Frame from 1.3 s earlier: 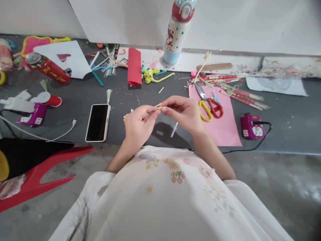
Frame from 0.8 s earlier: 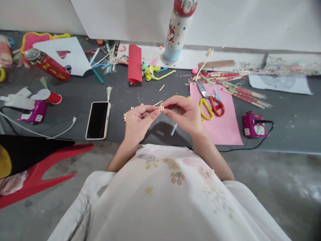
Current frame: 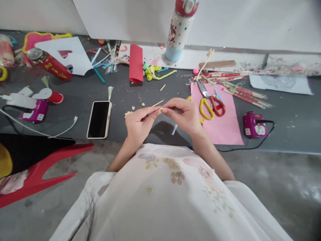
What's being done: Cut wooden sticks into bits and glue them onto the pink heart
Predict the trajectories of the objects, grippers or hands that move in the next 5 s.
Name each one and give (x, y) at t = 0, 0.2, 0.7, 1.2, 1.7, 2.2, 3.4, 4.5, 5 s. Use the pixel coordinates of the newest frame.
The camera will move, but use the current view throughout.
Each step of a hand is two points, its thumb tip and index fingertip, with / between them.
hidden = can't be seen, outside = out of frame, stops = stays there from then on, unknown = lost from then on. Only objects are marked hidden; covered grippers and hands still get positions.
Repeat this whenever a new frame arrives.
pink paper heart edged with wooden bits: (128, 114) (128, 114) (128, 114) (128, 114) (128, 114) (128, 114) (128, 114) (114, 113) (115, 113)
small flower of wooden bits: (161, 109) (160, 110) (159, 116) (161, 120) (163, 122) (162, 127) (130, 125) (128, 122) (128, 122)
left hand: (159, 112)/(159, 108) (159, 110)/(158, 110) (157, 113)/(158, 117) (163, 122)/(162, 125) (166, 125)/(162, 127) (151, 125)/(152, 127) (126, 143)/(126, 144) (123, 117)/(126, 118) (124, 117)/(127, 118)
right hand: (161, 111)/(160, 110) (163, 110)/(161, 112) (160, 117)/(156, 113) (163, 121)/(161, 118) (166, 123)/(163, 121) (164, 127)/(163, 125) (132, 127)/(134, 125) (132, 125)/(133, 125) (131, 124)/(133, 125)

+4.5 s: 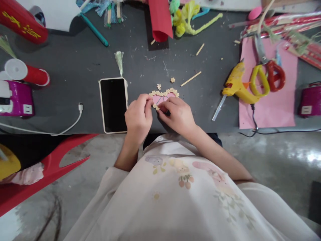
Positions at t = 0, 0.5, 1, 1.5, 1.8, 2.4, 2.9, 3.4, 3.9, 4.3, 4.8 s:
left hand: (151, 101)/(153, 101) (152, 101)/(154, 101) (152, 101)/(154, 101) (152, 101)/(154, 102) (151, 101)/(154, 101) (151, 102)/(153, 101) (152, 102)/(154, 101) (152, 102)/(154, 102) (152, 102)/(154, 102) (151, 100)/(152, 100) (173, 130)/(173, 131)
right hand: (160, 110)/(159, 110) (160, 109)/(159, 110) (160, 109)/(161, 110) (161, 120)/(157, 115) (158, 115)/(163, 113) (161, 109)/(161, 108) (160, 109)/(160, 108) (160, 109)/(160, 108) (162, 112)/(161, 108) (171, 108)/(169, 109) (176, 130)/(171, 123)

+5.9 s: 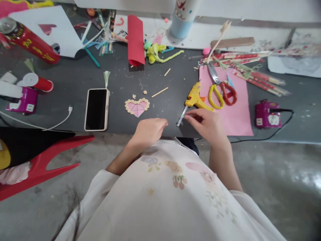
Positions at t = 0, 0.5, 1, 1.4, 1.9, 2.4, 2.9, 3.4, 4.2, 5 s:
yellow hot glue gun: (195, 98) (196, 97) (195, 96) (205, 94) (173, 98) (159, 105) (160, 106) (162, 106) (161, 105) (163, 102)
left hand: (166, 125)/(165, 127) (169, 123)/(176, 116) (167, 126)/(172, 119) (144, 126)/(146, 121) (132, 123)/(135, 119) (130, 122)/(136, 115) (130, 120)/(136, 115) (135, 116)/(130, 117) (134, 114)/(131, 116) (137, 114)/(132, 111)
right hand: (187, 117)/(187, 115) (196, 106)/(203, 98) (197, 105)/(201, 99) (202, 105)/(200, 101) (172, 107)/(170, 109) (160, 112)/(157, 117) (160, 112)/(158, 119) (163, 113)/(160, 117) (162, 110)/(161, 117) (167, 107)/(164, 118)

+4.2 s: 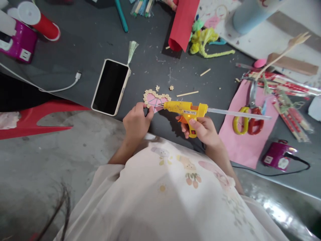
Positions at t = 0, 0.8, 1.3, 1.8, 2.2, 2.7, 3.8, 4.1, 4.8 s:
yellow hot glue gun: (188, 112) (195, 112) (194, 112) (194, 112) (194, 112) (194, 112) (193, 108) stops
left hand: (151, 108)/(145, 107) (156, 112)/(153, 107) (155, 112)/(153, 107) (155, 113)/(153, 108) (155, 113)/(153, 108) (156, 113)/(153, 108) (150, 108)/(144, 109) stops
right hand: (188, 119)/(181, 124) (199, 120)/(187, 129) (197, 120)/(187, 129) (197, 119)/(186, 128) (197, 120)/(186, 128) (197, 120)/(186, 127) (195, 115)/(185, 121) stops

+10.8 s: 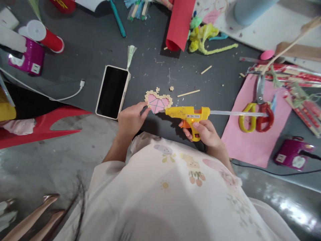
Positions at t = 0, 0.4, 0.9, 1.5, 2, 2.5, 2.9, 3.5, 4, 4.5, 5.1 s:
left hand: (149, 109)/(146, 104) (149, 108)/(146, 104) (150, 109)/(146, 104) (148, 109)/(146, 104) (150, 109)/(146, 104) (152, 109)/(147, 104) (151, 105)/(147, 103) (151, 106)/(150, 102) (151, 112)/(150, 113) (151, 115)/(153, 114) (147, 115)/(146, 113)
right hand: (192, 122)/(182, 127) (192, 123)/(181, 128) (192, 125)/(181, 128) (191, 125)/(180, 128) (192, 128)/(181, 131) stops

